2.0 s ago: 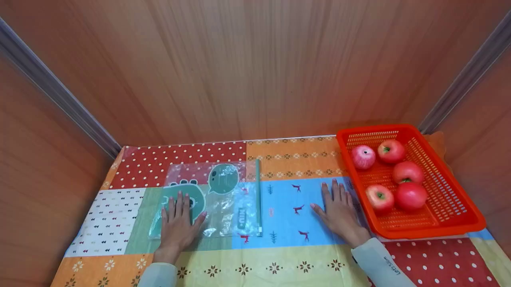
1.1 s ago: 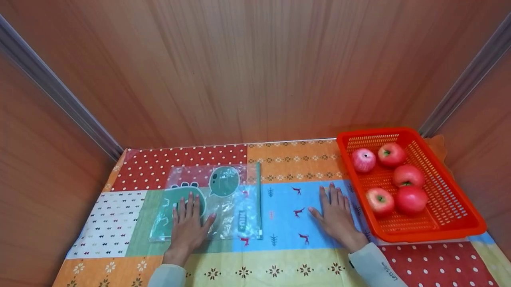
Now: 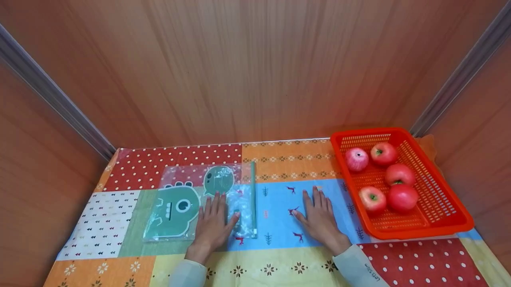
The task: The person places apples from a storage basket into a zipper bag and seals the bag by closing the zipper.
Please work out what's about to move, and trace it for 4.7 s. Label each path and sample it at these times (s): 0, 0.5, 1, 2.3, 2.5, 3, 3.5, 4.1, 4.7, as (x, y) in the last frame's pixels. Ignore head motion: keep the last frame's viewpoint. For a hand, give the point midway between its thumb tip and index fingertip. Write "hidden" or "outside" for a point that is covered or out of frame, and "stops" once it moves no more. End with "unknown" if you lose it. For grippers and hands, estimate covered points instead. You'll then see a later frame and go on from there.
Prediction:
left hand: (228, 205) (240, 207) (247, 209) (248, 214) (246, 216) (245, 217) (249, 219) (254, 219) (249, 203)
right hand: (296, 203) (287, 206) (279, 208) (264, 213) (262, 212) (258, 208) stops

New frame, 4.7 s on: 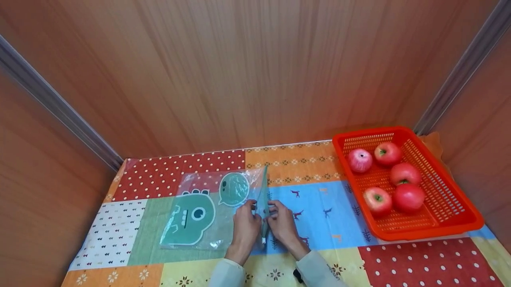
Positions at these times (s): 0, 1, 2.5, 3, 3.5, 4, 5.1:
right hand: (263, 209) (267, 209) (277, 203) (292, 202) (310, 198) (328, 192) (363, 188)

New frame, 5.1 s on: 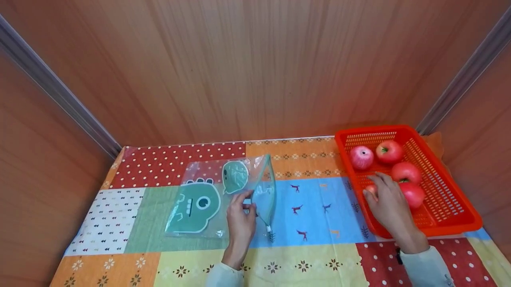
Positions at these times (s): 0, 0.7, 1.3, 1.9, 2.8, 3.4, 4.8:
red-yellow apple: (374, 195) (374, 195) (374, 196) (374, 198) (374, 198) (375, 196) (377, 175)
right hand: (365, 185) (371, 188) (370, 197) (371, 196) (369, 201) (371, 199) (375, 177)

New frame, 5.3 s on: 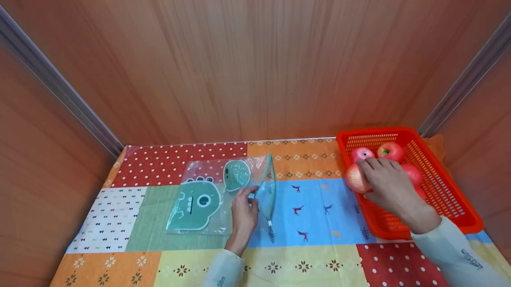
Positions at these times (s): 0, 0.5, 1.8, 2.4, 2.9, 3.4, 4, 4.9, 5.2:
clear zipper bag with green dinosaur print: (222, 195) (223, 191) (228, 187) stops
red-yellow apple: (359, 179) (340, 183) (305, 185) (293, 183) (283, 185) (279, 188) (277, 188) (271, 188) (270, 187)
left hand: (254, 194) (254, 190) (259, 185) (262, 185) stops
right hand: (358, 180) (338, 184) (301, 184) (290, 183) (279, 186) (274, 188) (271, 188) (267, 187) (266, 187)

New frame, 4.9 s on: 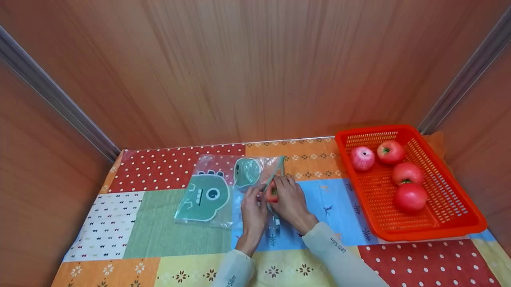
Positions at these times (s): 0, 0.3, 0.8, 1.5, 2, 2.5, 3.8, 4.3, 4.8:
right hand: (267, 189) (266, 189) (266, 189) (276, 189) (288, 190) (295, 191) (327, 184) (343, 182) (361, 182)

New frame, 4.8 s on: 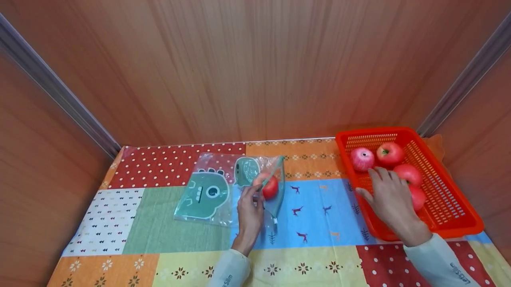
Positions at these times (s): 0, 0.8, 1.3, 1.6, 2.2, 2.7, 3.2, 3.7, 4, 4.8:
deep red apple: (414, 198) (414, 198) (414, 198) (406, 199) (407, 199) (402, 199) (400, 200) (398, 200) (395, 201) (393, 192)
right hand: (360, 182) (389, 189) (404, 197) (408, 199) (411, 201) (404, 199) (397, 200) (394, 200) (391, 200) (390, 193)

